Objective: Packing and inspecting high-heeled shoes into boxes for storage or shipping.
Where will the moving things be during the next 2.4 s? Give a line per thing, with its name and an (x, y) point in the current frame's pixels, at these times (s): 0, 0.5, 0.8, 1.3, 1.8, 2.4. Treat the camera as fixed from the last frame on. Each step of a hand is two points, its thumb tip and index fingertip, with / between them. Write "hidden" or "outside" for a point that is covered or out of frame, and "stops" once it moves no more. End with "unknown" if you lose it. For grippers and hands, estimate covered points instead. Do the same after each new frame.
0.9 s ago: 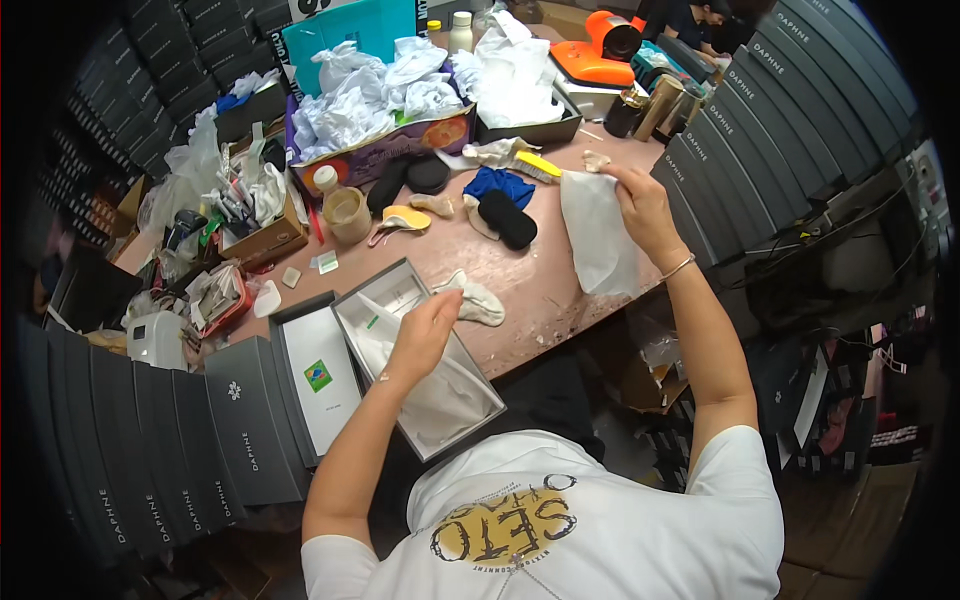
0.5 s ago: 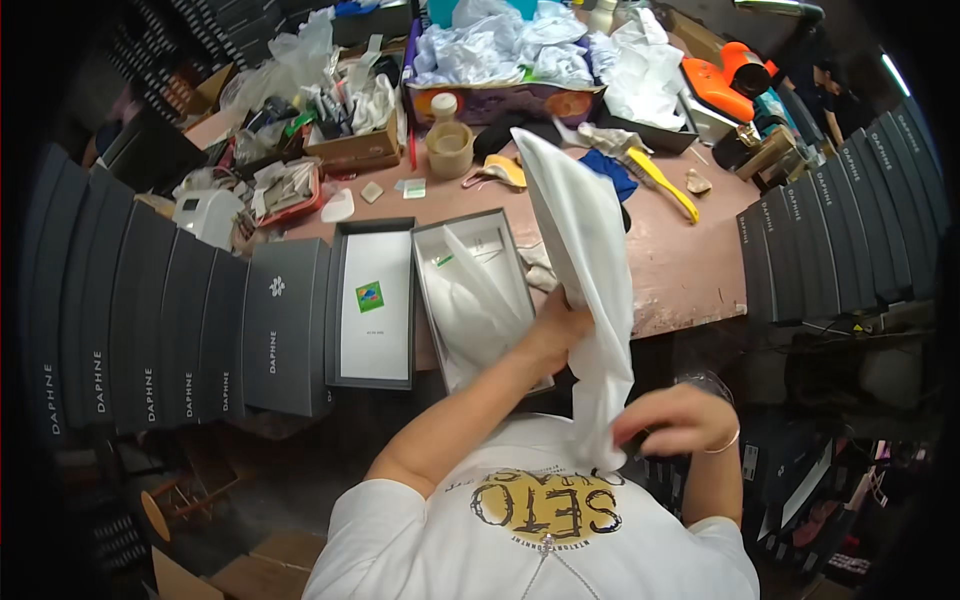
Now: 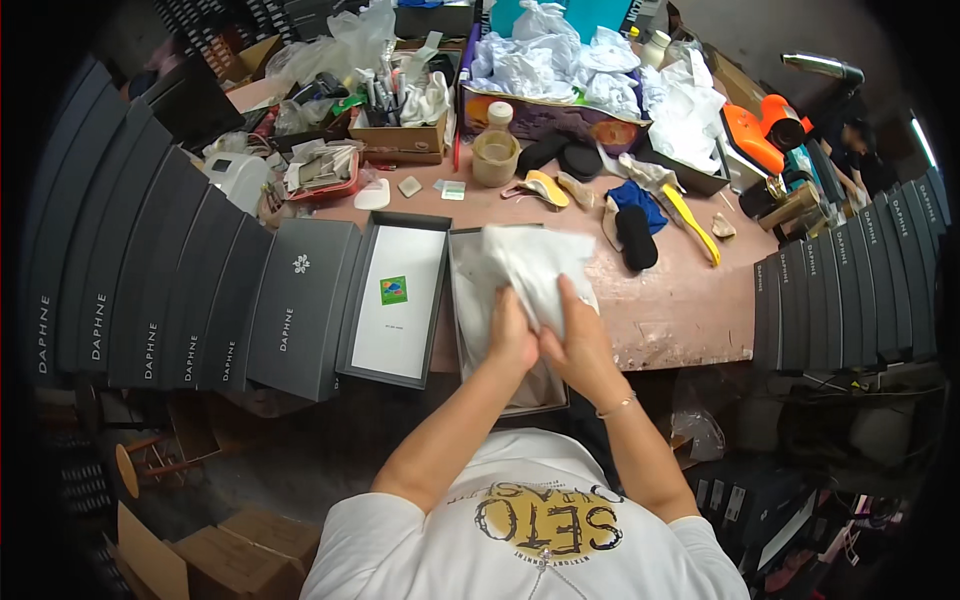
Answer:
white fabric dust bag: (540, 273) (500, 322) (525, 324) hidden hidden hidden
gray DAPHNE shoebox lid: (396, 298) (390, 298) (422, 265) (480, 316) (493, 325) (494, 315)
left hand: (512, 270)/(520, 260) (430, 345)/(422, 331) (388, 330)/(382, 316) (434, 353)/(427, 331) (460, 377)/(446, 348) (461, 352)/(471, 342)
right hand: (552, 332)/(570, 280) (514, 336)/(523, 294) (539, 334)/(577, 278) (512, 339)/(535, 299) (527, 357)/(533, 323) (536, 344)/(553, 311)

